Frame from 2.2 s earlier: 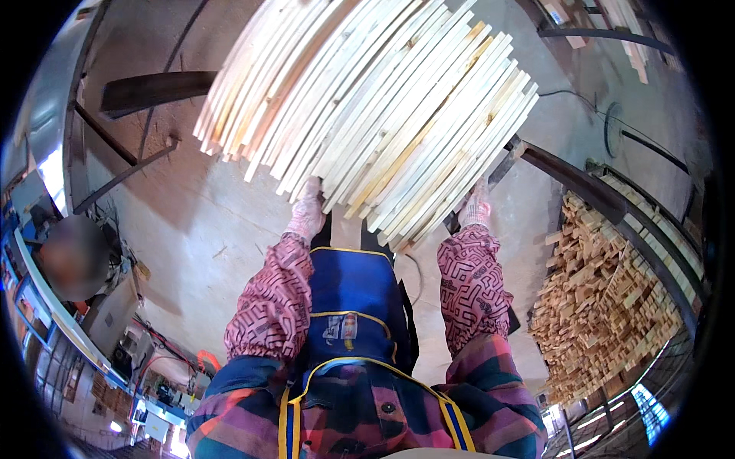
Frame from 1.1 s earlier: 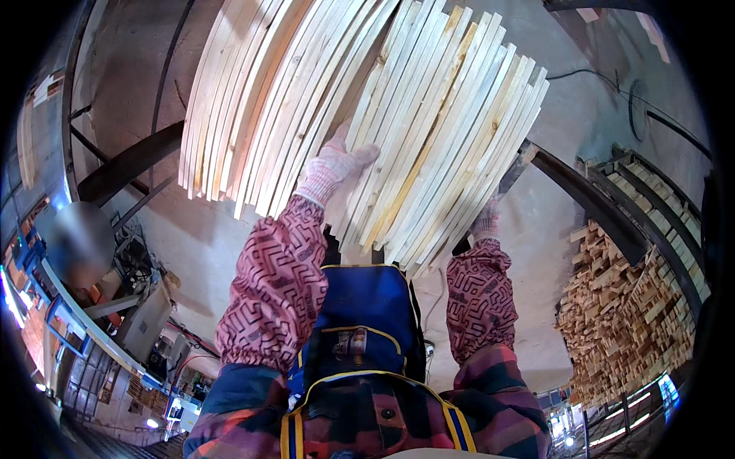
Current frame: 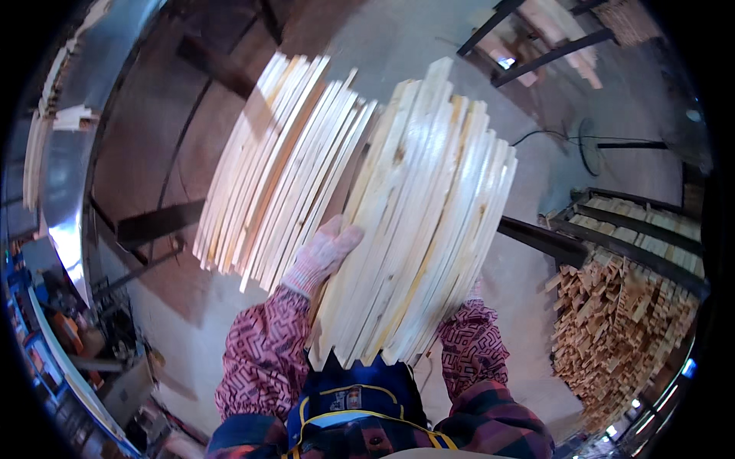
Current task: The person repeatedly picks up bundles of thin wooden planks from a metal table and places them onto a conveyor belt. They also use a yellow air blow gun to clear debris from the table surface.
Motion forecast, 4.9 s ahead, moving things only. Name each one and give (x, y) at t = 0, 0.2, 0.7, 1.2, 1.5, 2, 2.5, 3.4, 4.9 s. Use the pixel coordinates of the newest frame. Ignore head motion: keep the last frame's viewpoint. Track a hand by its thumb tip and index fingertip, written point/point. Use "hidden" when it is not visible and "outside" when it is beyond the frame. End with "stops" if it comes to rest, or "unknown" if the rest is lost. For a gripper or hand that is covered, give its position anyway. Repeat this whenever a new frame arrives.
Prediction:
bundle of thin wooden planks: (413, 218) (414, 233) outside hidden hidden (99, 370) (88, 332) (113, 432) (75, 406)
batch of thin wooden planks: hidden hidden (83, 407) (83, 407) (83, 407) (83, 407) (117, 353) (135, 434) (129, 445)
left hand: (358, 237)/(346, 235) (329, 280)/(316, 241) outside/(173, 395) outside/(120, 451) outside/(124, 457) (124, 443)/(130, 440) (126, 454)/(137, 457) outside (110, 433)/(103, 429)

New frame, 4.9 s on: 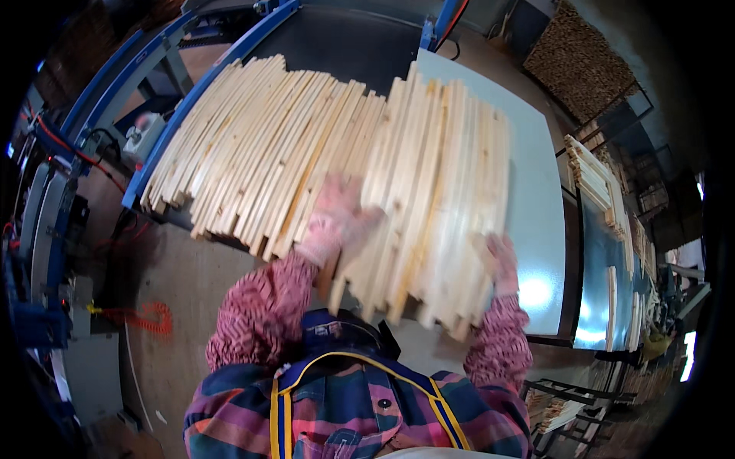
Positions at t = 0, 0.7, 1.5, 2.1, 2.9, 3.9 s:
bundle of thin wooden planks: (434, 201) (430, 214) (452, 219) (462, 218) stops
left hand: (371, 213)/(344, 172) (366, 214)/(347, 202) (417, 266)/(400, 230) (427, 222)/(420, 201) (166, 129)/(153, 126) (433, 319)/(448, 296)
right hand: (482, 242)/(486, 221) (473, 219)/(495, 204) (500, 263)/(502, 261) (492, 247)/(491, 242) (499, 329)/(507, 331) (401, 340)/(400, 337)

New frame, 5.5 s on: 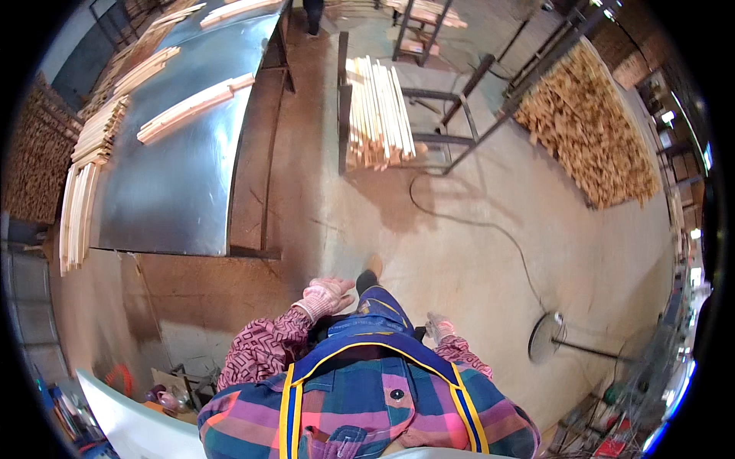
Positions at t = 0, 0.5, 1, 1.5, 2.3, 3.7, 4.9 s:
bundle of thin wooden planks: (377, 111) (377, 111) (377, 111) (377, 111) (375, 126) (306, 74) (250, 240)
left hand: (354, 299)/(351, 285) (370, 183)/(363, 177) (335, 160)/(331, 165) (327, 170)/(334, 175) (342, 131)/(349, 138) (307, 80)/(278, 91) (298, 240)/(297, 279)
right hand: (431, 315)/(431, 317) (426, 173)/(423, 172) (435, 167)/(434, 164) (406, 136)/(405, 143) (414, 132)/(410, 136) unknown

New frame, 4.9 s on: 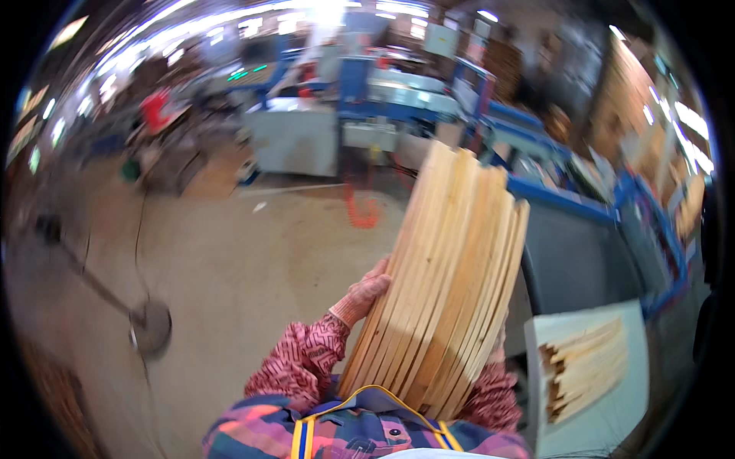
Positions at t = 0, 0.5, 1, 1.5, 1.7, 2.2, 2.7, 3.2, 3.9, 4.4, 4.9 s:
bundle of thin wooden planks: (442, 281) (485, 322) (508, 334) (503, 285) (507, 286) (510, 267) (525, 255) (522, 297) (513, 293) (512, 295) (561, 340)
left hand: (387, 275)/(388, 256) (430, 282)/(453, 282) (502, 299)/(504, 301) (493, 249)/(497, 250) (490, 252)/(499, 251) (493, 252)/(500, 251) (525, 273)/(535, 255) (514, 324)/(533, 310) (467, 258)/(476, 244) (475, 255)/(490, 253) (518, 336)/(535, 304)
right hand: (485, 305)/(484, 301) (527, 355)/(523, 351) (554, 376)/(545, 376) (534, 341)/(540, 347) (541, 352)/(543, 363) (504, 259)/(534, 275) (541, 291)/(543, 298) (519, 369)/(539, 386) (522, 322)/(544, 342) (518, 322)/(542, 348) (570, 422)/(583, 414)

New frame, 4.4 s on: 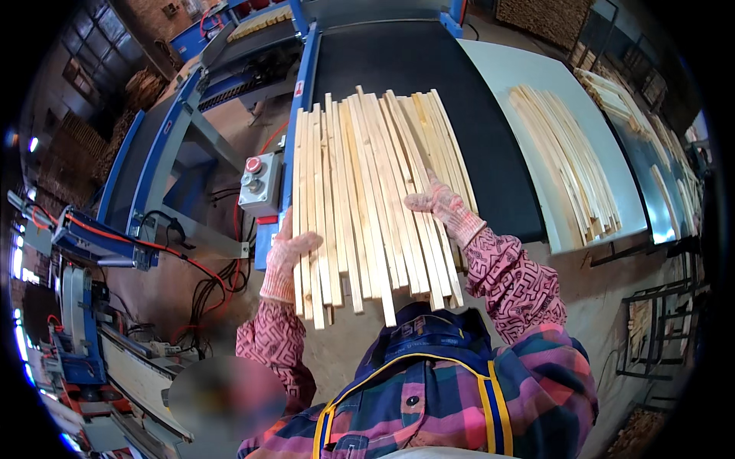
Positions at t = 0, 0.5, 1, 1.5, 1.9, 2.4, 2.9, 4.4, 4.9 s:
bundle of thin wooden planks: (373, 201) (415, 188) (423, 200) (397, 197) (402, 191) (410, 54) stops
left hand: (310, 236)/(299, 208) (461, 231)/(414, 188) (500, 216)/(474, 192) (511, 219)/(497, 195) (509, 218)/(501, 198) (463, 226)/(452, 205) (272, 183)/(253, 173) (563, 192)/(543, 163) (562, 193)/(542, 164)
right hand: (404, 200)/(422, 170) (531, 184)/(515, 157) (558, 185)/(548, 166) (517, 184)/(531, 159) (525, 185)/(536, 159) (558, 201)/(563, 175) (571, 226)/(581, 206) (615, 193)/(615, 184) (597, 174)/(597, 179)

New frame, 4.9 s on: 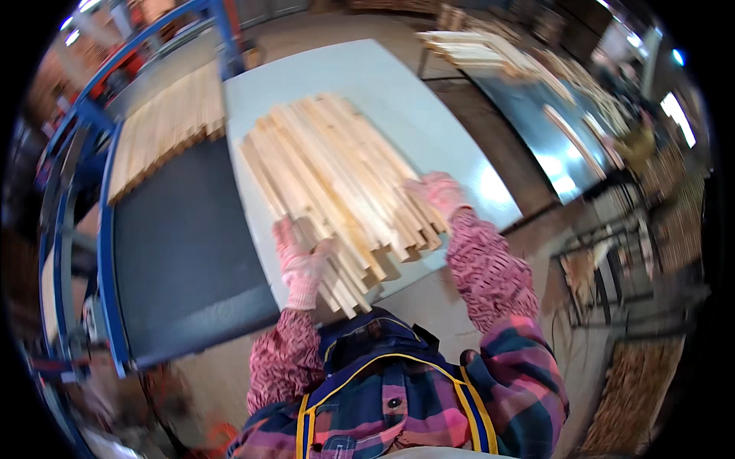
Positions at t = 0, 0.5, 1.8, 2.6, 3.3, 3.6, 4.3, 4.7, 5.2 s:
bundle of thin wooden planks: (339, 195) (338, 203) (286, 232) (286, 232) hidden hidden hidden hidden hidden
left hand: (328, 243)/(284, 219) (303, 255)/(270, 226) (436, 108)/(418, 93) (388, 90)/(367, 78) (435, 37)/(427, 36) (443, 44)/(436, 46) (447, 40)/(446, 40) (448, 41)/(445, 47) (440, 51)/(435, 54)
right hand: (407, 185)/(418, 186) (403, 230)/(413, 218) (546, 203)/(543, 199) (483, 101)/(480, 103) (486, 80)/(482, 84) (477, 76)/(481, 86) (473, 64)/(489, 74) (478, 63)/(490, 73) (483, 67)/(490, 72)

